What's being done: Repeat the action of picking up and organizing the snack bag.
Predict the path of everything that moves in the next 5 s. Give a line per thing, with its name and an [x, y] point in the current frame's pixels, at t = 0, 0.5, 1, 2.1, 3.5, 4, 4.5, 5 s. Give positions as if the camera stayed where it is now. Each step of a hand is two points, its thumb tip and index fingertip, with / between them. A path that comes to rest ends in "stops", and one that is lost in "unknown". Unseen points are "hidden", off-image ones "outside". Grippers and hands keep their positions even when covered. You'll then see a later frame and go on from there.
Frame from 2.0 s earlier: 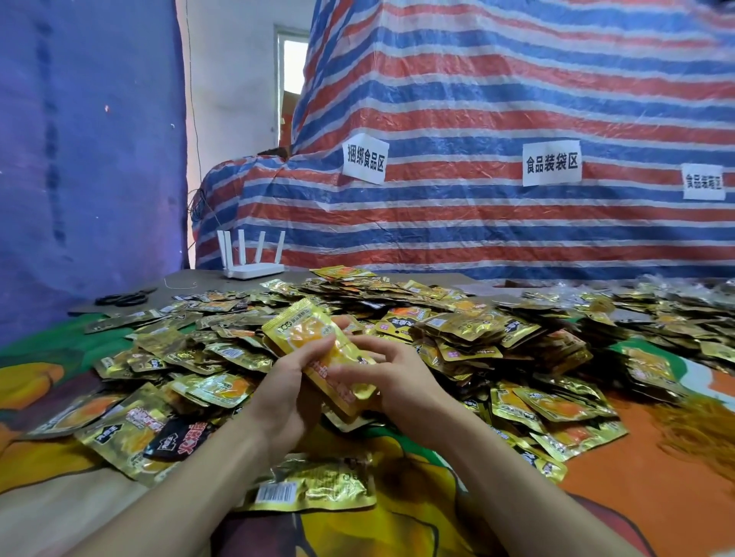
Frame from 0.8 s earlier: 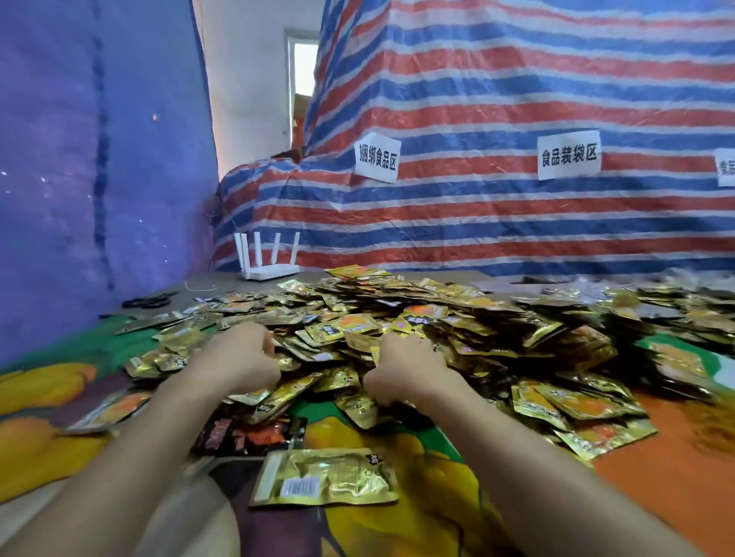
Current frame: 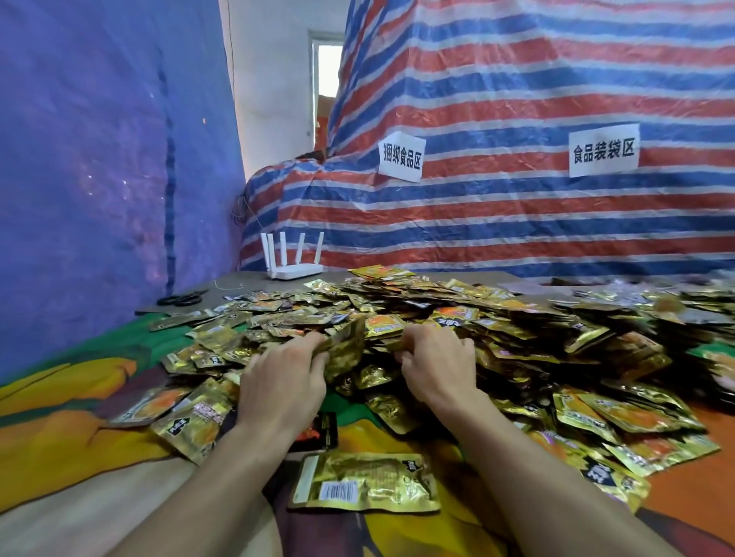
bundle of gold snack bags: [342, 347] [314, 314] [295, 292] [384, 340] [408, 383] [392, 381] [403, 384] [346, 355]
left hand: [328, 341]/[330, 333] [295, 318]/[298, 327] [282, 297]/[287, 318] [410, 373]/[399, 342] [428, 423]/[426, 377] [422, 416]/[413, 365] [424, 422]/[425, 384] [373, 375]/[382, 370]
right hand: [405, 344]/[400, 343] [413, 284]/[415, 291] [394, 296]/[390, 299] [398, 298]/[384, 328] outside unknown

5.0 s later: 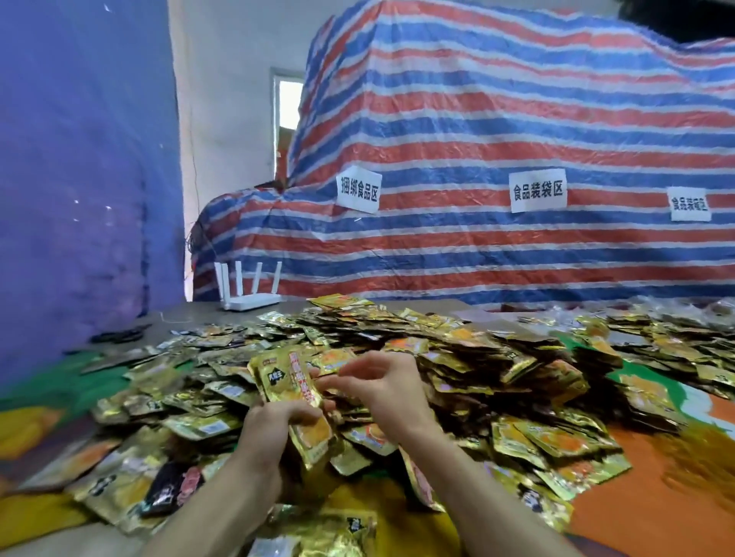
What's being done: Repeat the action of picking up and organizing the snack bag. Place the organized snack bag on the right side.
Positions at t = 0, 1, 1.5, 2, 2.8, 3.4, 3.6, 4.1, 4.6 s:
bundle of gold snack bags: [293, 396] [286, 409] [300, 409] [266, 378] [298, 386] [464, 299] hidden hidden hidden
yellow rubber band: [325, 377] [346, 392] [366, 378] [318, 391] hidden hidden hidden hidden hidden
left hand: [320, 415]/[329, 409] [308, 415]/[326, 369] [319, 420]/[338, 384] [290, 369]/[306, 363] [328, 378]/[347, 375] [369, 400]/[363, 384] [359, 400]/[366, 391] [249, 425]/[264, 400] [260, 439]/[262, 432]
right hand: [329, 387]/[336, 381] [364, 383]/[364, 388] [360, 389]/[343, 352] [298, 440]/[314, 376] [294, 449]/[317, 374] [459, 317]/[481, 292] [482, 342]/[497, 328] [352, 398]/[354, 372] [340, 405]/[342, 402]

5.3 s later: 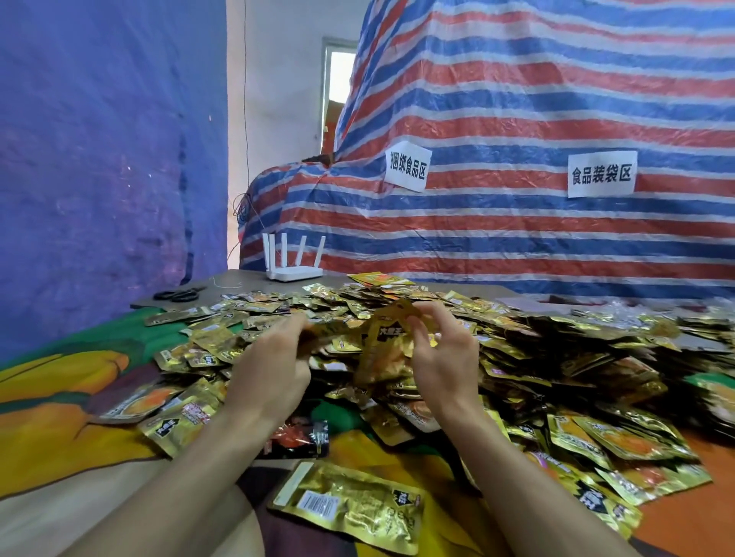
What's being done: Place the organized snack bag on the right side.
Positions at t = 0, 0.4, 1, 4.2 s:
bundle of gold snack bags: [385, 345] [399, 366] [390, 376] [388, 389]
left hand: [299, 344]/[311, 333] [302, 330]/[286, 310] [314, 367]/[323, 343] [411, 416]/[414, 395]
right hand: [415, 319]/[408, 306] [421, 316]/[417, 306] [406, 321]/[401, 326] outside

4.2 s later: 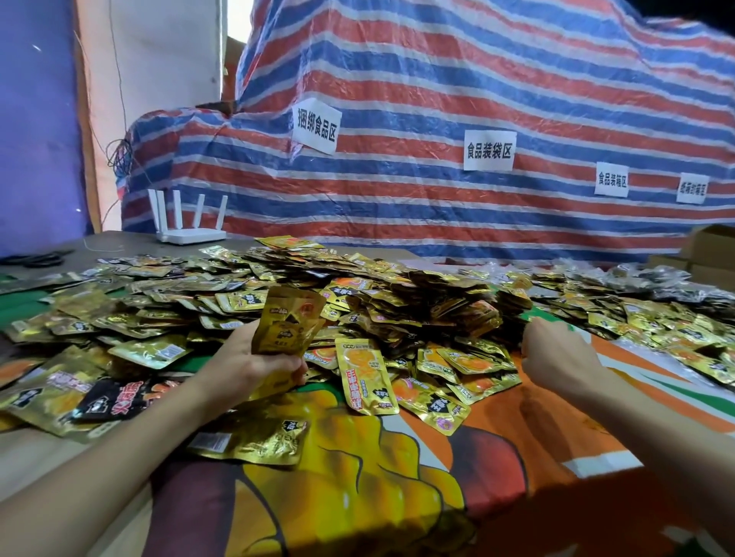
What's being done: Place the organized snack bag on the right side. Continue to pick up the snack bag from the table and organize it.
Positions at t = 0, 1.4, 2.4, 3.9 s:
bundle of gold snack bags: [281, 339] [246, 329] [255, 321] [412, 245]
yellow rubber band: hidden [296, 324] [279, 303] hidden
left hand: [302, 360]/[306, 342] [273, 327]/[304, 318] [273, 348]/[281, 343] [276, 331]/[274, 326]
right hand: [542, 354]/[536, 355] [320, 313]/[321, 316] [269, 329]/[282, 271] [427, 225]/[451, 227]

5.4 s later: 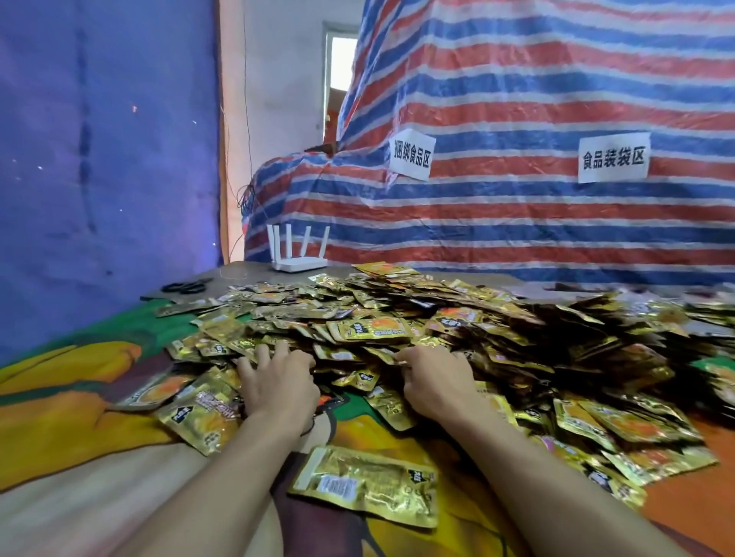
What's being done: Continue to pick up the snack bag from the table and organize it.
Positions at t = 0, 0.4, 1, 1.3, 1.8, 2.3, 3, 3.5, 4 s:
bundle of gold snack bags: hidden [384, 345] [418, 335] [426, 328] [422, 352] [420, 348] [383, 359] [392, 364] [407, 391]
left hand: [305, 367]/[314, 350] [307, 369]/[314, 347] [305, 330]/[320, 322] [304, 338]/[307, 316] [324, 377]/[340, 375] [330, 330]/[328, 311] [378, 362]/[376, 317] [413, 366]/[404, 341] [435, 403]/[429, 372]
right hand: [412, 367]/[396, 360] [393, 331]/[395, 335] [436, 307]/[423, 314] [448, 302]/[430, 302] [441, 312]/[431, 317] [444, 314]/[429, 317] [407, 325]/[390, 331] [404, 302]/[381, 336] [478, 340]/[470, 342]

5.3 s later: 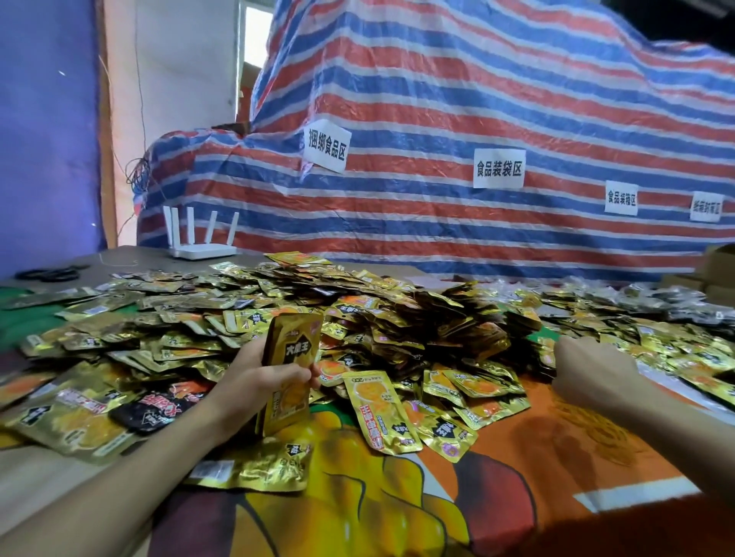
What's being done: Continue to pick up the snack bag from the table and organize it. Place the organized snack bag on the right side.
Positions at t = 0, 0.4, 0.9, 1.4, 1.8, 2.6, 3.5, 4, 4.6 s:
bundle of gold snack bags: [291, 368] [270, 355] [266, 358] [250, 354] [260, 354] [250, 324] [263, 330] [407, 239] hidden
yellow rubber band: hidden hidden [295, 338] [306, 338] [322, 323] [276, 328] hidden hidden hidden
left hand: [308, 375]/[312, 362] [292, 349]/[306, 338] [286, 348]/[302, 340] [268, 344]/[291, 326] [277, 345]/[299, 337] [268, 315]/[287, 331] [288, 321]/[312, 319] [288, 324]/[313, 334] [268, 319]/[269, 324]
right hand: [566, 370]/[564, 370] [348, 330]/[346, 329] [296, 339]/[296, 336] [327, 325]/[324, 331] [309, 333]/[302, 295] [251, 359]/[274, 310] [262, 378]/[279, 312] [407, 256]/[421, 244] [392, 277]/[414, 269]

